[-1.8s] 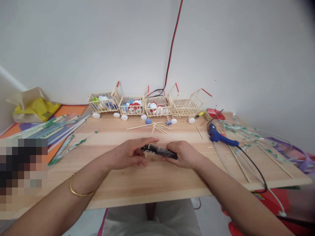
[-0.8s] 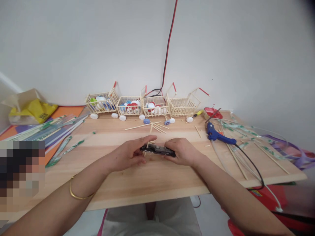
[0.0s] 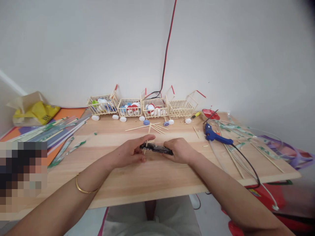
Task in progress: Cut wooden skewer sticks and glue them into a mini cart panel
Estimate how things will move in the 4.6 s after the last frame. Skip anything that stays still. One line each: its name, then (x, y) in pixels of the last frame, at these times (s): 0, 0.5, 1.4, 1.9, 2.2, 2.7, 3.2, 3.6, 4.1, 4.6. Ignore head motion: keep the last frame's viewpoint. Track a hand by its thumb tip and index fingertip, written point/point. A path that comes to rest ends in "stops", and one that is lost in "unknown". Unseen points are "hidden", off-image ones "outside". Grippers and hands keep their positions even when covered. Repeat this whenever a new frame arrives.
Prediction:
black pruning shears: (160, 149) (160, 149) (160, 149) (159, 149) (158, 148) (159, 142) (160, 143) (161, 143) (159, 142) (157, 141)
small bunch of wooden skewer sticks: (147, 145) (147, 143) (147, 144) (146, 143) (145, 142) (147, 135) (149, 133) (149, 133) (147, 131) (141, 137)
left hand: (146, 157)/(154, 137) (146, 157)/(154, 135) (145, 159)/(154, 133) (144, 159)/(154, 133) (144, 158)/(153, 133) (145, 145)/(147, 137) (147, 142)/(147, 147) (146, 142)/(146, 147) (146, 139)/(144, 146) (144, 138)/(142, 145)
right hand: (162, 154)/(166, 151) (163, 154)/(167, 150) (164, 154)/(167, 150) (162, 154)/(166, 151) (161, 153)/(165, 150) (160, 148)/(165, 147) (159, 149)/(164, 146) (159, 151)/(164, 146) (158, 149)/(164, 148) (157, 149)/(165, 149)

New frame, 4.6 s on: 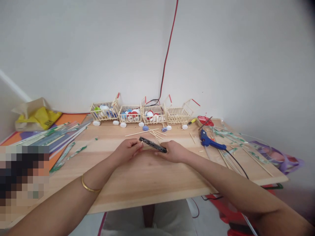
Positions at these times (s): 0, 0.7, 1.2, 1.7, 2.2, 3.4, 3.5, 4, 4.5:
black pruning shears: (157, 146) (177, 154) (173, 144) stops
small bunch of wooden skewer sticks: (141, 142) (135, 138) (137, 140) (134, 144) (141, 142) (138, 140) (140, 140) (140, 141) (139, 139)
left hand: (144, 143)/(142, 150) (136, 137)/(138, 135) (136, 136)/(139, 135) (132, 131)/(143, 133) (143, 145)/(146, 143) (141, 140)/(139, 141) (140, 140)/(140, 140) (142, 141)/(141, 143) (142, 142)/(144, 143)
right hand: (156, 154)/(163, 154) (181, 170)/(173, 144) (149, 142)/(148, 140) (138, 144)/(135, 144) (146, 142)/(146, 143) (151, 142)/(152, 144) (147, 145)/(148, 145) (143, 150)/(144, 147) (143, 150)/(143, 148)

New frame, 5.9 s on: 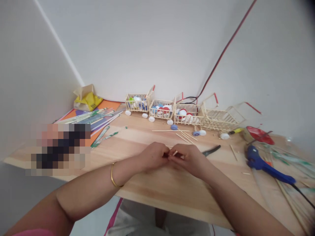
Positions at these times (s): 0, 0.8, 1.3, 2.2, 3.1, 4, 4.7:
black pruning shears: (206, 153) (206, 153) (206, 153) (206, 153) (206, 153) (206, 153) (211, 169)
small bunch of wooden skewer sticks: (172, 152) (171, 149) (179, 151) (173, 141) (176, 145) (178, 143) (175, 140)
left hand: (170, 160)/(168, 163) (172, 157)/(167, 160) (179, 152)/(180, 159) (176, 147)/(176, 150) (175, 152)/(176, 156) (178, 152)/(179, 154) (178, 149)/(177, 151)
right hand: (170, 158)/(170, 159) (169, 156)/(171, 157) (179, 151)/(178, 151) (171, 155)/(177, 136) (173, 150)/(175, 153) (175, 147)/(175, 150) (221, 186)/(206, 155)

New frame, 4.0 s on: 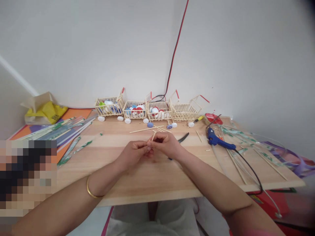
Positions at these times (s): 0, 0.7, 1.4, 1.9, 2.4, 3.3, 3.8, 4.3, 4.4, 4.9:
black pruning shears: (181, 141) (183, 154) (167, 160) (163, 159) (163, 153) (170, 157) (170, 156) (170, 155) (170, 155) (172, 157)
small bunch of wooden skewer sticks: (152, 139) (149, 137) (153, 144) (151, 144) (151, 142) (156, 147) (156, 147) (156, 146) (156, 147) (154, 145)
left hand: (153, 148)/(154, 149) (152, 145)/(152, 146) (147, 147)/(154, 144) (146, 147)/(151, 143) (146, 146)/(150, 144) (153, 151)/(153, 155) (154, 150)/(153, 153) (153, 150)/(153, 153) (152, 150)/(153, 153) (149, 153)/(152, 154)
right hand: (148, 144)/(150, 146) (191, 167)/(179, 144) (171, 175)/(166, 151) (166, 170)/(163, 151) (164, 161)/(161, 150) (165, 163)/(171, 170) (164, 161)/(173, 167) (164, 160)/(174, 169) (164, 160)/(174, 169) (166, 164)/(177, 173)

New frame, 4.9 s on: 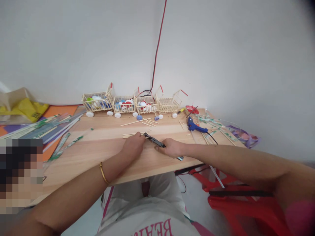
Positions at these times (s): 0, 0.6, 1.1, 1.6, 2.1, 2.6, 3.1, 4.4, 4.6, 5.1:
black pruning shears: (159, 144) (172, 131) (170, 129) stops
left hand: (140, 142)/(143, 143) (143, 132)/(142, 138) (144, 133)/(147, 132) (142, 130)/(145, 129) (144, 132)/(147, 132) (147, 135)/(148, 134) (145, 135)/(147, 137) (144, 137)/(144, 125) (142, 139)/(145, 126) (144, 138)/(147, 128)
right hand: (155, 148)/(164, 154) (168, 138)/(175, 133) (160, 138)/(159, 122) (140, 137)/(136, 124) (144, 140)/(139, 129) (144, 139)/(140, 126) (145, 131)/(144, 132) (144, 134)/(143, 137) (143, 135)/(142, 138) (144, 137)/(141, 136)

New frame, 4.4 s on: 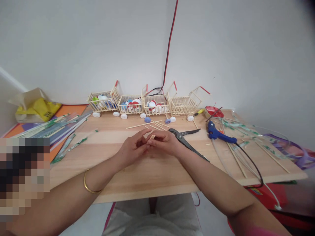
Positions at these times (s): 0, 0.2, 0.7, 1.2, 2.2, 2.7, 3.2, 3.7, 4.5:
small bunch of wooden skewer sticks: (150, 138) (150, 140) (151, 140) (150, 139) (152, 138) (150, 137) (150, 136) (142, 132) (136, 130)
left hand: (149, 146)/(151, 130) (147, 148)/(152, 132) (150, 147)/(154, 134) (150, 149)/(153, 133) (152, 146)/(152, 131) (151, 144)/(152, 147) (149, 140)/(150, 141) (145, 135)/(145, 140) (139, 132)/(141, 132)
right hand: (149, 142)/(148, 145) (148, 144)/(148, 146) (149, 146)/(147, 144) (149, 143)/(148, 145) (152, 137)/(154, 142) (150, 139)/(149, 139) (154, 133)/(154, 133) (156, 128)/(155, 129) (161, 128)/(162, 130)

